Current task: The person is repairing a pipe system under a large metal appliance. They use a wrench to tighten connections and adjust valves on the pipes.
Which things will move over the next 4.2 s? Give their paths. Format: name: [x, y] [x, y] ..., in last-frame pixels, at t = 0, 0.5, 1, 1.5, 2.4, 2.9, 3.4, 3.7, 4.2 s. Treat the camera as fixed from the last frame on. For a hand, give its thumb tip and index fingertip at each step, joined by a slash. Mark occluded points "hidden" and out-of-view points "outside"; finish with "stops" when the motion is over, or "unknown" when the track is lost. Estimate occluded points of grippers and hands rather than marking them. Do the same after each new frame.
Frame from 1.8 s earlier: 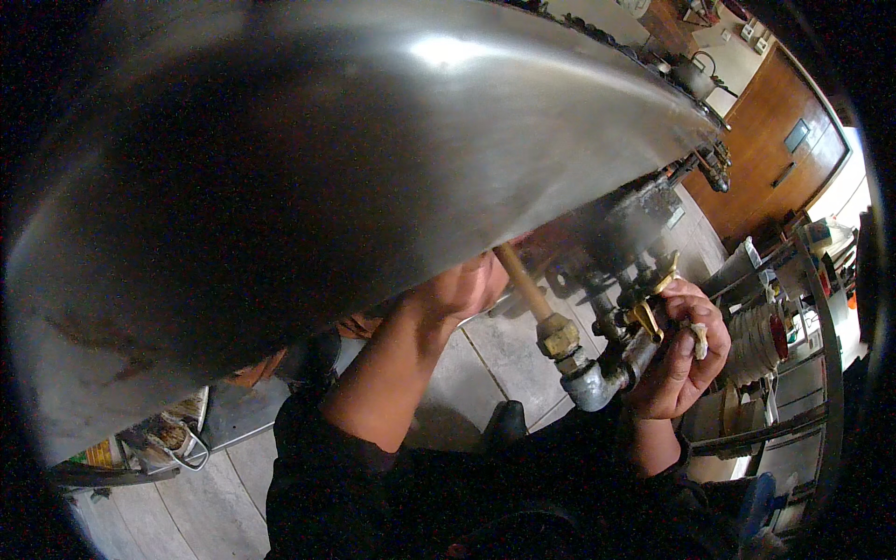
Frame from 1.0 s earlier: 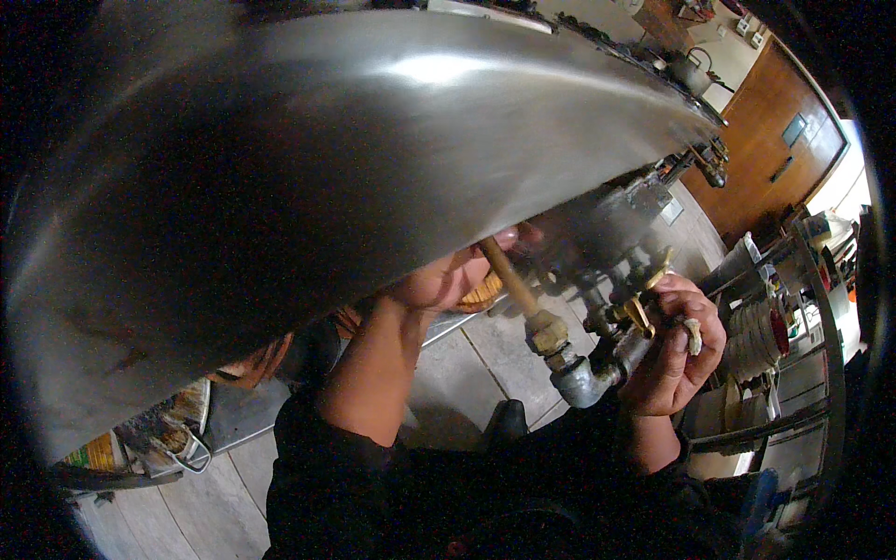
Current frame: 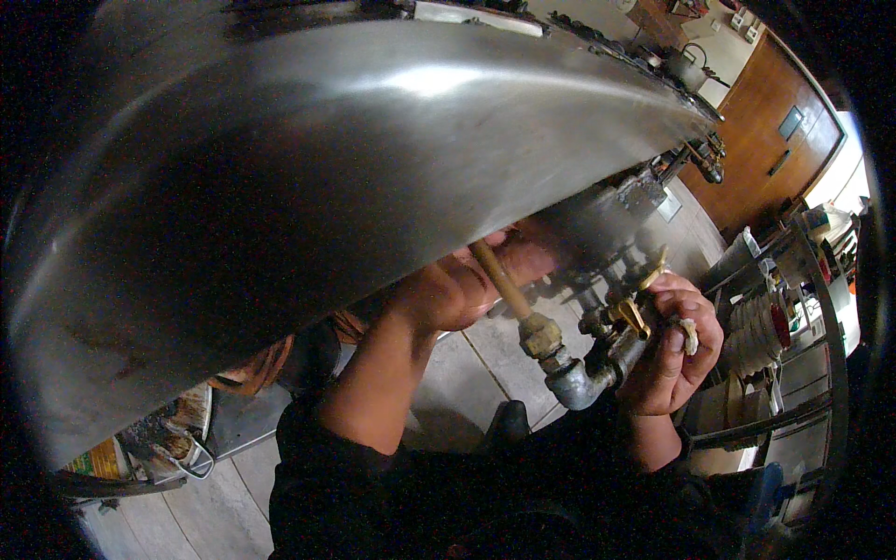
crumpled white tissue: [689, 336] [686, 339] [686, 337] [686, 334] [687, 335] [688, 335] [693, 332] [715, 295] [594, 329]
left hand: [523, 257]/[538, 220] [513, 249]/[530, 213] [528, 263]/[541, 206] [534, 247]/[534, 224] [417, 217]/[452, 205] [458, 225]/[489, 176] [422, 201]/[442, 179] [494, 267]/[508, 247] [581, 321]/[588, 306]
right hand: [676, 340]/[684, 304] [675, 339]/[683, 306] [673, 340]/[681, 306] [674, 340]/[680, 305] [677, 340]/[685, 304] [674, 337]/[685, 306] [683, 339]/[692, 299] [707, 300]/[707, 272] [589, 324]/[566, 327]

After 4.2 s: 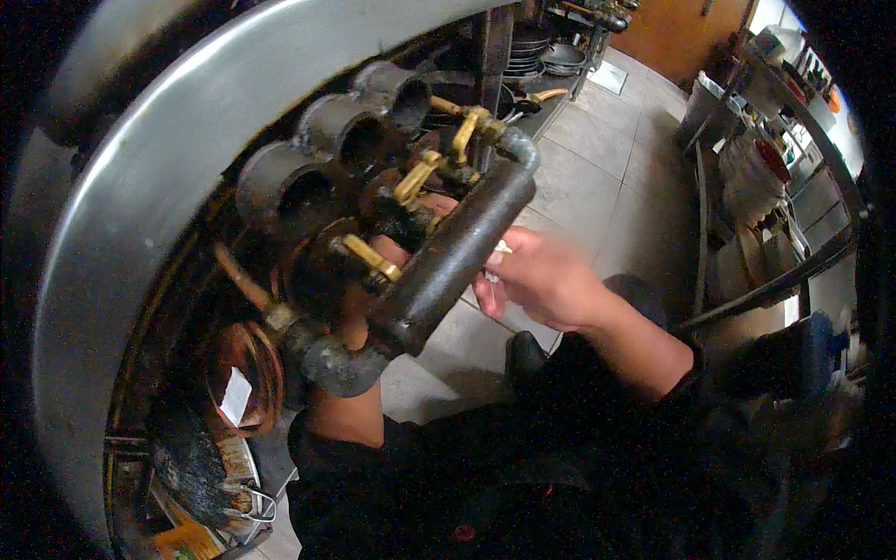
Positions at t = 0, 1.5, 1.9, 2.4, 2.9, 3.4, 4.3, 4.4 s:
crumpled white tissue: [500, 252] [628, 192] [590, 208] [585, 212] [586, 215] [587, 211] hidden hidden
left hand: [477, 249]/[480, 230] [335, 191]/[346, 186] [326, 207]/[321, 184] [328, 193]/[314, 174] [238, 228]/[262, 172] [250, 213]/[281, 172] [295, 175]/[311, 153] [295, 177]/[314, 153]
right hand: [486, 250]/[468, 262] [601, 186]/[573, 180] [558, 207]/[543, 193] [556, 212]/[541, 194] [556, 211]/[541, 196] [558, 207]/[543, 193] [454, 262]/[478, 223] [444, 264]/[464, 222]

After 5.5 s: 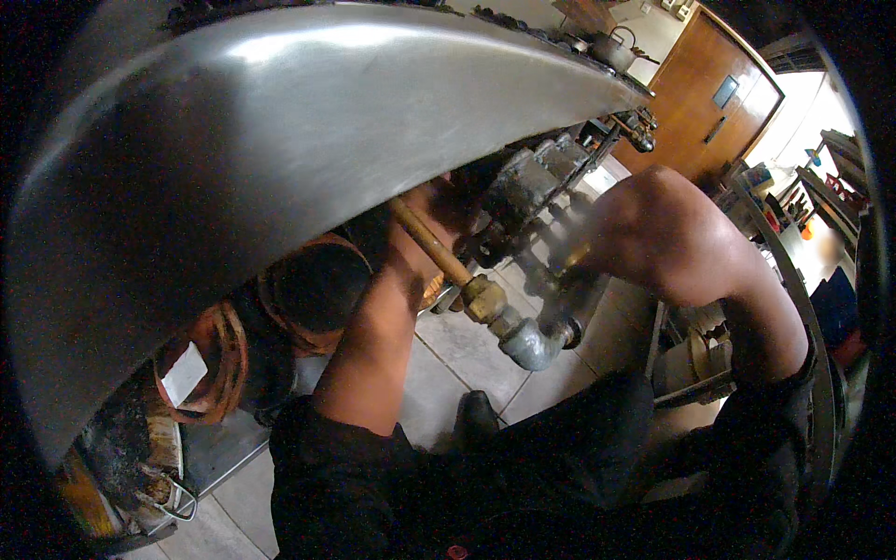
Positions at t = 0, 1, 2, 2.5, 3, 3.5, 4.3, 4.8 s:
crumpled white tissue: hidden hidden hidden [672, 79] [595, 55] [534, 45] stops
left hand: [468, 178]/[482, 157] [495, 183]/[489, 154] [392, 244]/[393, 245] [356, 470]/[344, 468] outside [270, 31]/[269, 12] [558, 311]/[591, 267] [602, 291]/[636, 246]
right hand: [601, 248]/[623, 244] [602, 258]/[625, 266] [612, 223]/[602, 211] [678, 104]/[662, 51] [535, 39]/[523, 37] [571, 8]/[557, 5] [444, 212]/[429, 205] [481, 208]/[448, 204]

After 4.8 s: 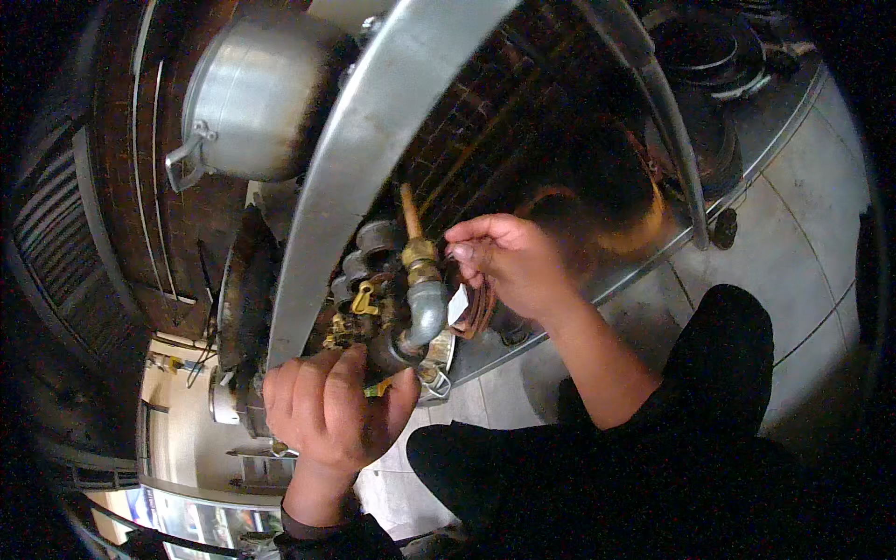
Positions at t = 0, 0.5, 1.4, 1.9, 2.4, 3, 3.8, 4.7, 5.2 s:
left hand: [403, 364]/[356, 350] [385, 343]/[340, 339] [415, 356]/[372, 340] [433, 364]/[392, 342] [406, 361]/[390, 351] [405, 342]/[353, 334] [382, 344]/[336, 341] [382, 342]/[336, 339] [381, 336]/[336, 334]
right hand: [460, 242]/[449, 239] [418, 278]/[409, 263] [451, 260]/[443, 248] [482, 242]/[468, 233] [523, 225]/[510, 225] [423, 271]/[423, 261] [421, 270]/[411, 263] stops

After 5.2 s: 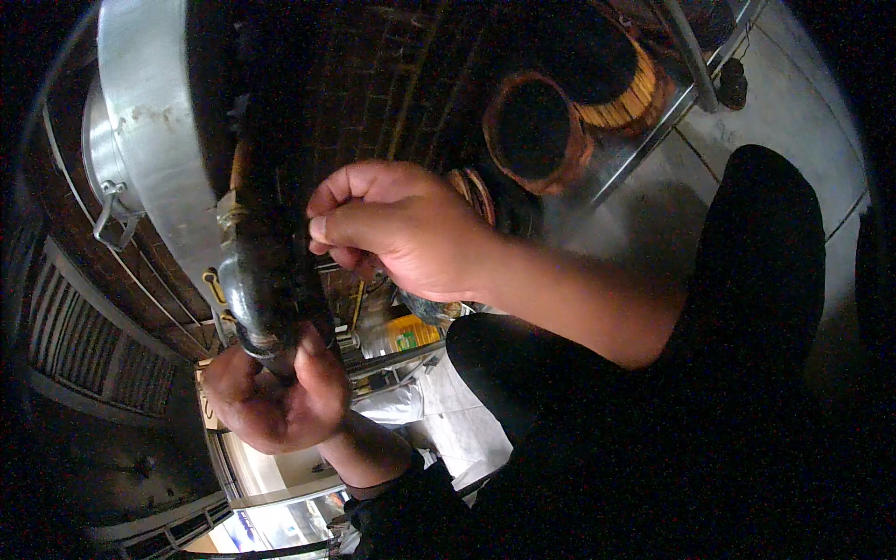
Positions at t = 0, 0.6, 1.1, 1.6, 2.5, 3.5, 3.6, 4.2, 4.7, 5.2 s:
left hand: [298, 330]/[248, 347] [296, 333]/[246, 350] [302, 347]/[252, 360] [312, 344]/[258, 358] [290, 351]/[238, 360] [293, 342]/[245, 356] [294, 343]/[245, 356] [295, 347]/[244, 360] [289, 345]/[242, 359] [299, 341]/[249, 356]
right hand: [317, 227]/[309, 224] [313, 228]/[309, 227] [312, 238]/[310, 233] [327, 225]/[319, 218] [312, 226]/[309, 225] [310, 228]/[309, 235] [310, 226]/[309, 234] [316, 231]/[309, 234] [311, 223]/[311, 241] [314, 233]/[320, 251]

